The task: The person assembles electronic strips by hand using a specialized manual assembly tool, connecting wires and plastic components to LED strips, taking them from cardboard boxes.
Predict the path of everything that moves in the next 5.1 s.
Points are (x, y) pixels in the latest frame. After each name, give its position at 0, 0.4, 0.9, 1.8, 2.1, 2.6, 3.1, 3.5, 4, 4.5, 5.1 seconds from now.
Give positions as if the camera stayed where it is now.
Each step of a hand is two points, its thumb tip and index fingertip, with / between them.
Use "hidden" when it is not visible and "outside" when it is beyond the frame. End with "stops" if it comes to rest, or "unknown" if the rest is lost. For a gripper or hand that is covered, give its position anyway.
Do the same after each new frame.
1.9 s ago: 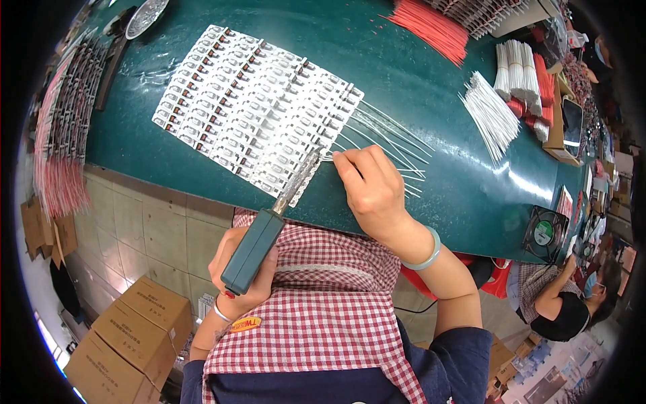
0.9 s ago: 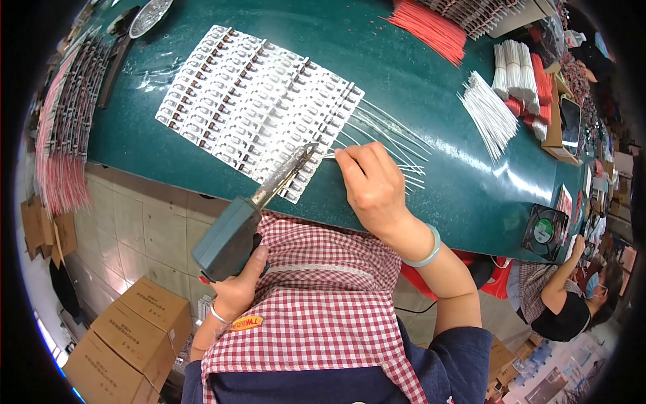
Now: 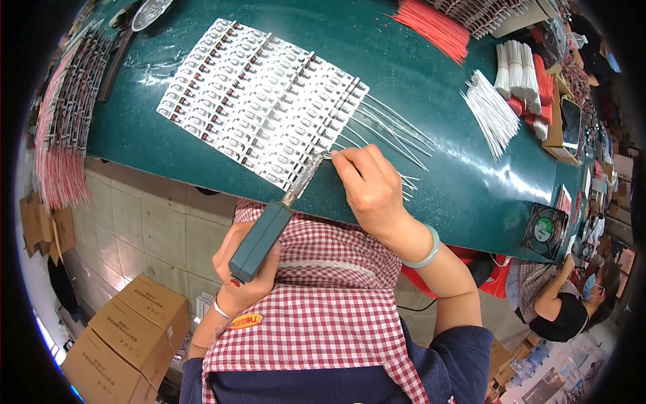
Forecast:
dark green soldering gun: (265, 233) (260, 237) (256, 242) (262, 243) (254, 248) (251, 253) (257, 250) (246, 254) (257, 250) (242, 255) (248, 257)
small bunch of white wires: (370, 172) (370, 171) (372, 174) (366, 183) (366, 182) (362, 187) (359, 188) (358, 189) (358, 188) (358, 189) (353, 197)
left hand: (275, 243)/(269, 231) (272, 244)/(266, 237) (271, 247)/(263, 235) (271, 250)/(266, 243) (267, 251)/(260, 243) (263, 257)/(256, 246) (267, 256)/(262, 247) (261, 258)/(253, 248) (266, 256)/(260, 247) (259, 262)/(251, 250) (260, 262)/(252, 252)
right hand: (346, 169)/(337, 154) (344, 169)/(337, 153) (348, 171)/(341, 157) (342, 183)/(336, 165) (341, 183)/(335, 164) (337, 191)/(331, 173) (335, 191)/(329, 173) (335, 192)/(329, 174) (335, 192)/(329, 174) (335, 192)/(329, 174) (332, 197)/(326, 181)

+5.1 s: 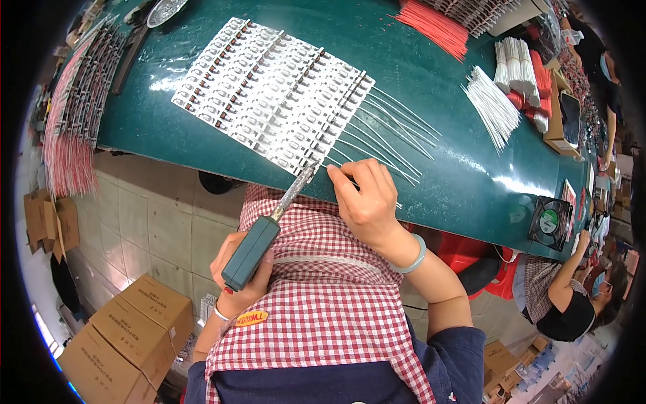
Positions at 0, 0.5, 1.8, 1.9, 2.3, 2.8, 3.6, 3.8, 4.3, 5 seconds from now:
dark green soldering gun: (256, 244) (249, 245) (219, 205) (219, 206) (219, 208) (224, 208) (218, 212) (216, 215) (221, 210) (241, 246)
small bunch of white wires: hidden hidden hidden hidden hidden hidden hidden (484, 98) (482, 108) (359, 191)
left hand: (268, 250)/(260, 239) (265, 252)/(257, 241) (228, 235)/(237, 213) (230, 238)/(238, 215) (229, 239)/(237, 217) (231, 238)/(239, 217) (235, 240)/(243, 218) (229, 241)/(238, 220) (233, 241)/(239, 219) (259, 259)/(249, 243)
right hand: (341, 185)/(335, 168) (341, 184)/(335, 168) (397, 107)/(398, 104) (387, 107)/(389, 105) (387, 106)/(387, 103) (476, 104)/(479, 99) (482, 97)/(484, 95) (473, 99)/(474, 97) (470, 99)/(474, 99) (329, 182)/(330, 177)

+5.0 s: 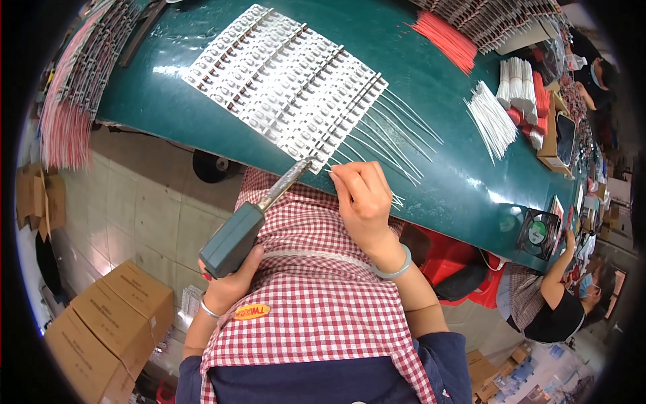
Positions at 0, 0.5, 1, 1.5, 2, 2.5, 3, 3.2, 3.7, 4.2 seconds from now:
dark green soldering gun: (239, 233) (256, 237) (259, 238) (253, 242) (251, 248) (256, 247) (234, 248) (208, 218) (181, 131) (152, 19)
left hand: (257, 248)/(248, 232) (267, 248)/(261, 236) (269, 248)/(263, 240) (266, 250)/(258, 241) (262, 254)/(255, 242) (264, 253)/(261, 245) (253, 255)/(247, 243) (234, 240)/(220, 207) (218, 180)/(214, 117) (163, 59)/(185, 24)
right hand: (335, 176)/(338, 171) (335, 176)/(337, 171) (335, 174)/(336, 170) (335, 174)/(336, 170) (330, 182)/(331, 178) (329, 182)/(331, 179) (331, 180)/(332, 177) (331, 179)/(333, 173) (307, 173)/(308, 157) (306, 172)/(307, 160)

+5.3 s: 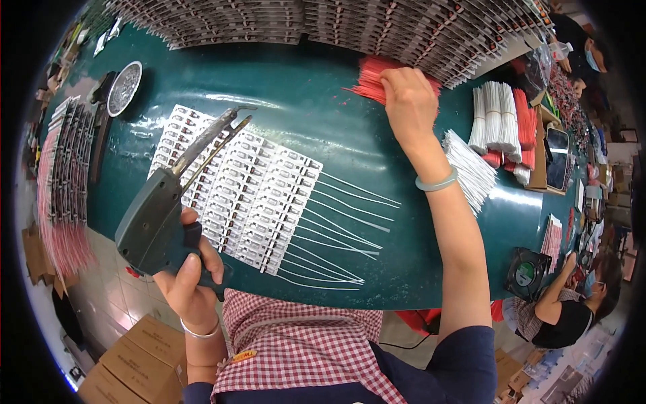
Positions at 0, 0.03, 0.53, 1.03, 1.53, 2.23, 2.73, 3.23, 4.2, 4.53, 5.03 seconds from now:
dark green soldering gun: (161, 214) (163, 214) (191, 221) (249, 235) (266, 234) (253, 239) (256, 245) (261, 245) (252, 251) (258, 253) (260, 250)
small bunch of red wires: (389, 89) (389, 88) (398, 133) (362, 176) (364, 179) (364, 179) (361, 188) (359, 188) (362, 185) (356, 194) (356, 194)
left hand: (186, 256)/(173, 210) (186, 256)/(175, 210) (217, 263)/(193, 209) (264, 261)/(253, 236) (279, 258)/(272, 242) (275, 263)/(266, 246) (272, 267)/(263, 246) (275, 267)/(269, 252) (273, 273)/(266, 262) stops
right hand: (384, 83)/(383, 75) (385, 82)/(384, 74) (368, 157)/(367, 155) (346, 182)/(338, 168) (343, 178)/(335, 167) (342, 178)/(334, 166) (342, 190)/(337, 174) (339, 185)/(331, 176) (342, 185)/(335, 176) (334, 193)/(326, 184) (335, 192)/(325, 182)

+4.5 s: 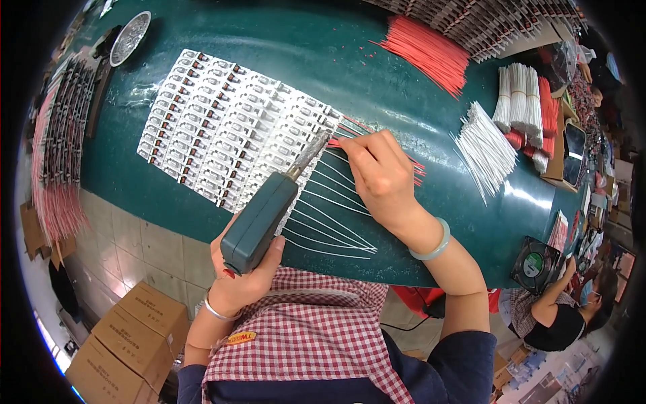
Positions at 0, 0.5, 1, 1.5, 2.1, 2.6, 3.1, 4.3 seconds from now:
dark green soldering gun: (264, 214) (267, 212) (252, 222) (263, 222) (255, 227) (255, 232) (262, 231) (259, 239)
small bunch of red wires: (378, 157) (377, 157) (378, 161) (372, 166) (372, 166) (368, 174) (367, 174) (364, 181)
left hand: (279, 242)/(273, 224) (280, 238)/(276, 223) (276, 247)/(267, 232) (275, 249)/(270, 232) (274, 253)/(266, 234) (272, 257)/(265, 240) (274, 255)/(268, 239) (271, 264)/(265, 248)
right hand: (353, 154)/(346, 143) (353, 154)/(345, 141) (353, 156)/(348, 146) (349, 163)/(341, 150) (348, 166)/(340, 149) (346, 171)/(338, 160) (345, 171)/(336, 159) (341, 177)/(332, 166)

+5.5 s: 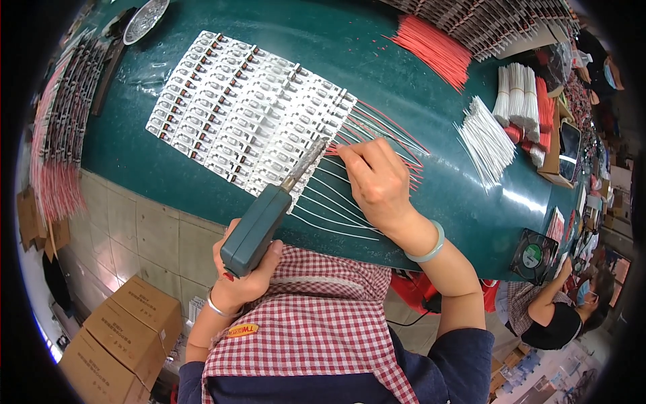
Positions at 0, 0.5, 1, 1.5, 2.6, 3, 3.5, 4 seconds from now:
dark green soldering gun: (261, 222) (255, 226) (263, 227) (254, 232) (250, 238) (248, 240) (256, 242) (251, 245)
small bunch of red wires: hidden (371, 169) (371, 169) hidden (365, 178) (363, 185) stops
left hand: (278, 246)/(272, 231) (273, 248)/(266, 234) (274, 250)/(269, 234) (272, 253)/(265, 239) (269, 259)/(262, 244) (266, 261)/(259, 246) (267, 266)/(261, 248) (266, 265)/(261, 251)

